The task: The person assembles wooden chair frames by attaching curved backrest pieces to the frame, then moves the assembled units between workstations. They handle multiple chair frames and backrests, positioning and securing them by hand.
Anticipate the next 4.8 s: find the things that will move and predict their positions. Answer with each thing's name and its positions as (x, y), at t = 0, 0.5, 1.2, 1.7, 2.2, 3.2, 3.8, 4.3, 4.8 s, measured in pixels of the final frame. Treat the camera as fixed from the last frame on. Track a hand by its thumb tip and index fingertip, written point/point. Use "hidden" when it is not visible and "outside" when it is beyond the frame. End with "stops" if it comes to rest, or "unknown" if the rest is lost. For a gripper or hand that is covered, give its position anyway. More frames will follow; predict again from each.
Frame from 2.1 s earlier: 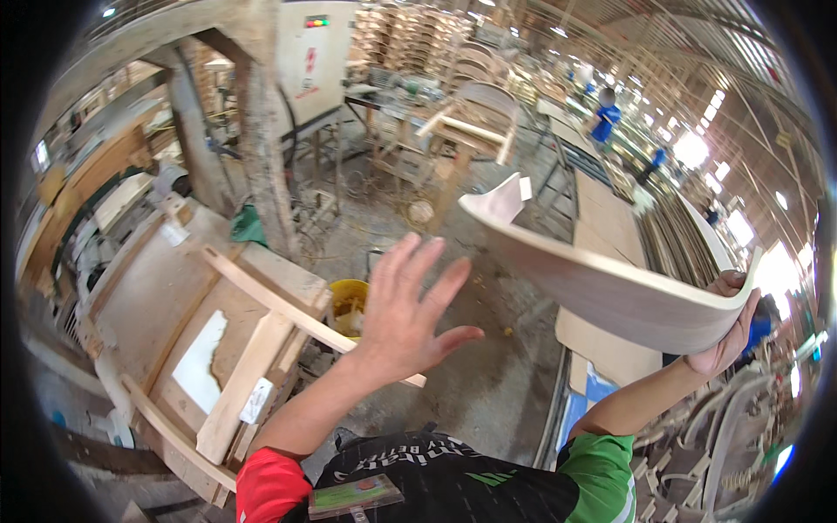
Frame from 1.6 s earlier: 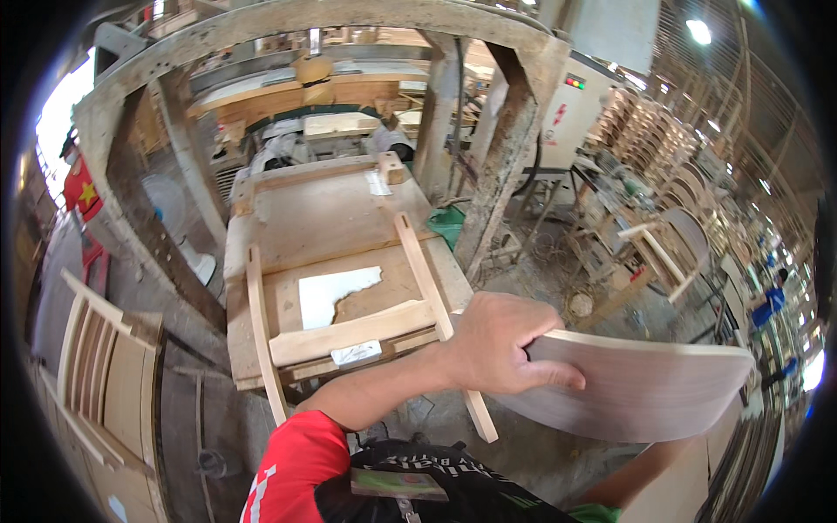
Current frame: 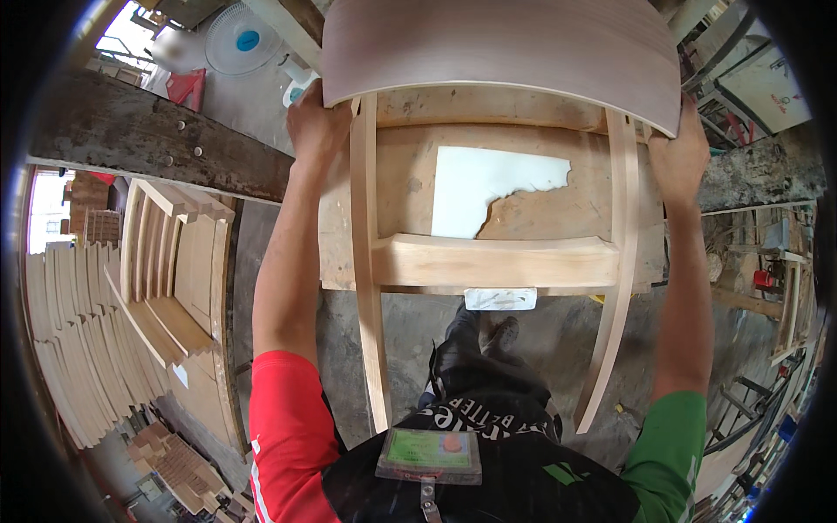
curved brown wooden backrest: (504, 42) (497, 59) (504, 78) (493, 87) (492, 65) (499, 37) outside outside outside
light wooden H-shaped chair frame: (494, 261) (494, 261) (494, 261) (494, 261) (494, 261) (495, 246) (511, 158) (498, 92) (495, 79)
left hand: (344, 85)/(333, 87) (343, 97)/(334, 85) (340, 90)/(330, 85) (338, 93)/(323, 87) (337, 95)/(320, 82) (370, 372)/(383, 376) (373, 320)/(381, 318) (359, 243)/(371, 251) (368, 221)/(381, 235)
right hand: (664, 115)/(675, 86) (657, 107)/(667, 75) (640, 99)/(656, 80) (615, 120)/(639, 110) (657, 113)/(665, 94) (584, 379)/(586, 367) (629, 314)/(614, 323) (624, 257)/(612, 266) (625, 235)/(619, 237)

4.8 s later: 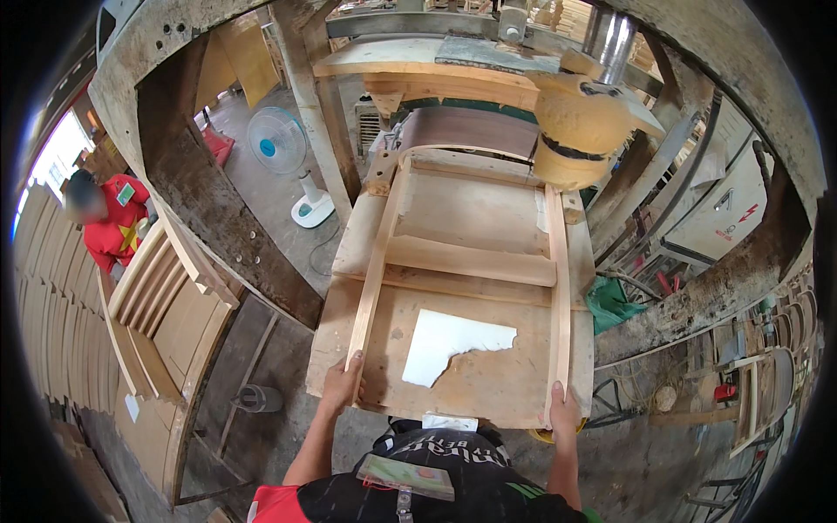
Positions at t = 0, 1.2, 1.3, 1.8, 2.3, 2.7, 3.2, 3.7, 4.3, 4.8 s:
curved brown wooden backrest: (471, 132) (472, 144) (471, 145) (470, 150) (470, 158) (481, 156) (467, 158) (458, 156) (468, 155) (478, 156)

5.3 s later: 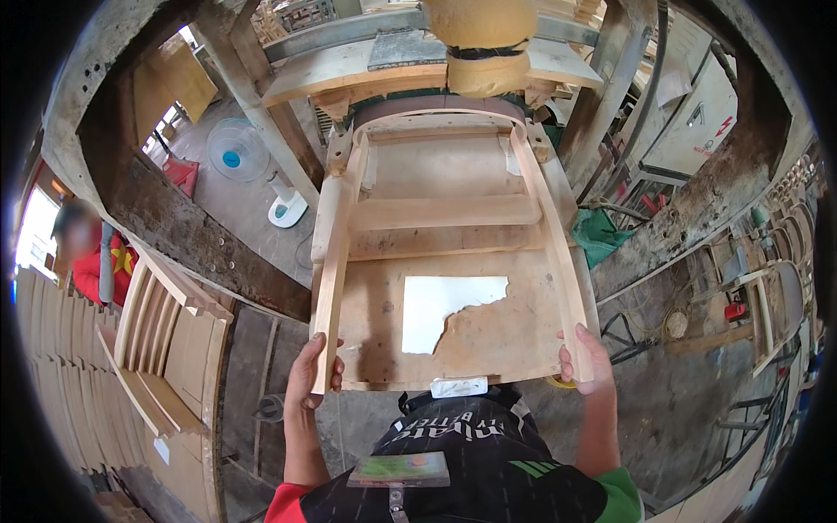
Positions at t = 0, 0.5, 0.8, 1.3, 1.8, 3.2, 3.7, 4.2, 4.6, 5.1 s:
curved brown wooden backrest: (438, 105) (457, 110) (470, 113) (480, 149) (541, 196) (741, 452) hidden hidden hidden hidden
light wooden H-shaped chair frame: (445, 212) (460, 235) (461, 251) (462, 298) (491, 332) outside hidden hidden outside outside
left hand: (318, 336)/(339, 346) (292, 383)/(319, 396) (316, 409)/(332, 416) (339, 403)/(345, 411) (374, 278)/(363, 276) (630, 385)/(621, 359) (757, 388)/(749, 383) (733, 457)/(723, 461) (701, 485)/(697, 480) (690, 497)/(687, 491)
right hand: (584, 327)/(563, 337) (607, 374)/(581, 385) (582, 399)/(567, 401) (538, 444)/(536, 436) (528, 401)/(537, 400) outside unknown

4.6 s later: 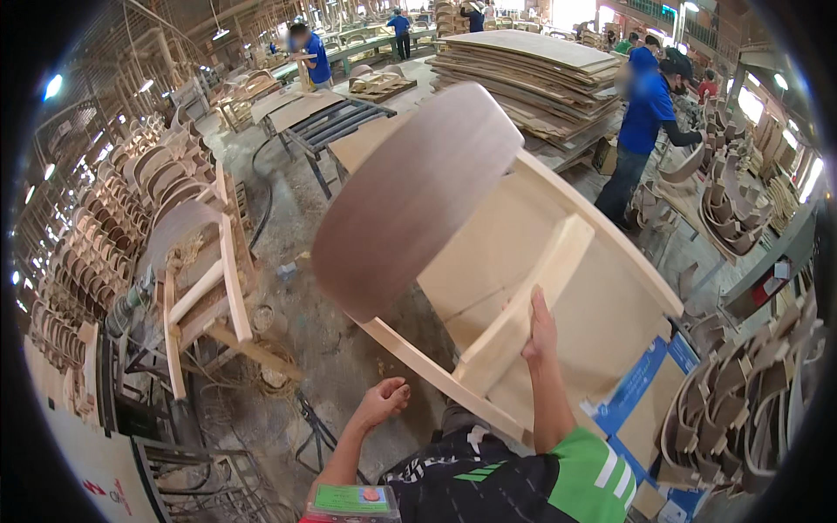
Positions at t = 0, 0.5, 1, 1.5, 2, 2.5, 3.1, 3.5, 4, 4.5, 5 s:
curved brown wooden backrest: (416, 199) (477, 187) (453, 186) (441, 196) (439, 191) (452, 178) stops
light wooden H-shaped chair frame: (526, 307) (530, 278) (512, 259) (501, 264) (499, 266) (504, 251) stops
left hand: (406, 389)/(404, 383) (435, 305)/(429, 310) (444, 320)/(441, 323) (442, 321)/(438, 325) (436, 325)/(435, 326) (374, 396)/(375, 397) (444, 509)/(445, 513) (453, 514)/(454, 513) outside outside outside
right hand: (536, 289)/(521, 288) (539, 253)/(532, 256) (514, 234)/(512, 240) (504, 241)/(503, 249) (501, 250)/(513, 262) (488, 335)/(496, 320) (502, 339)/(514, 324) (396, 406)/(396, 403) (412, 485)/(415, 479) outside outside

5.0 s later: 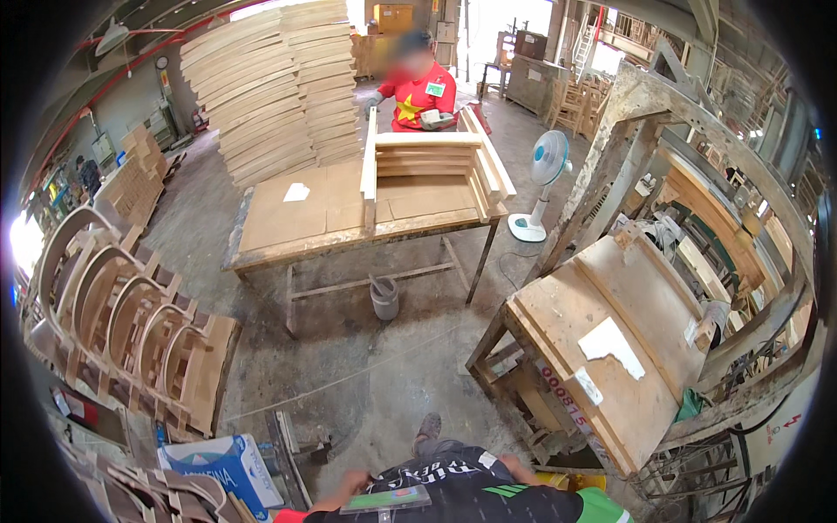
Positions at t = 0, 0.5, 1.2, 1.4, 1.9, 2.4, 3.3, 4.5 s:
light wooden H-shaped chair frame: (428, 140) (428, 140) (440, 132) (428, 145) (419, 201) (449, 295) (596, 378) (555, 503)
left hand: (380, 473)/(379, 474) (355, 258)/(360, 266) (386, 187)/(378, 179) (364, 209)/(356, 199) (348, 242)/(344, 240) (355, 312)/(352, 312) (545, 328)/(543, 305) (562, 509)/(571, 507)
right hand: (486, 462)/(490, 460) (498, 295)/(496, 299) (512, 199)/(522, 200) (506, 230)/(515, 229) (497, 263)/(504, 258) (534, 366)/(549, 359) (593, 466)/(597, 478) unknown

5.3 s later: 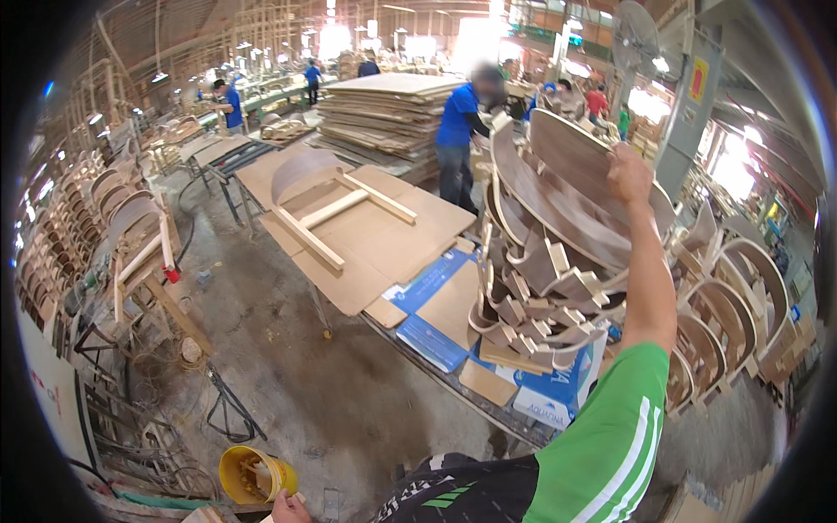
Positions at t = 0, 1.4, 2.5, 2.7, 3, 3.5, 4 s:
light wooden H-shaped chair frame: (281, 510) outside stops
curved brown wooden backrest: (595, 170) (206, 480) hidden hidden hidden hidden hidden
left hand: (297, 497)/(291, 494) outside unknown
right hand: (611, 153)/(613, 148) (137, 438)/(141, 425) unknown

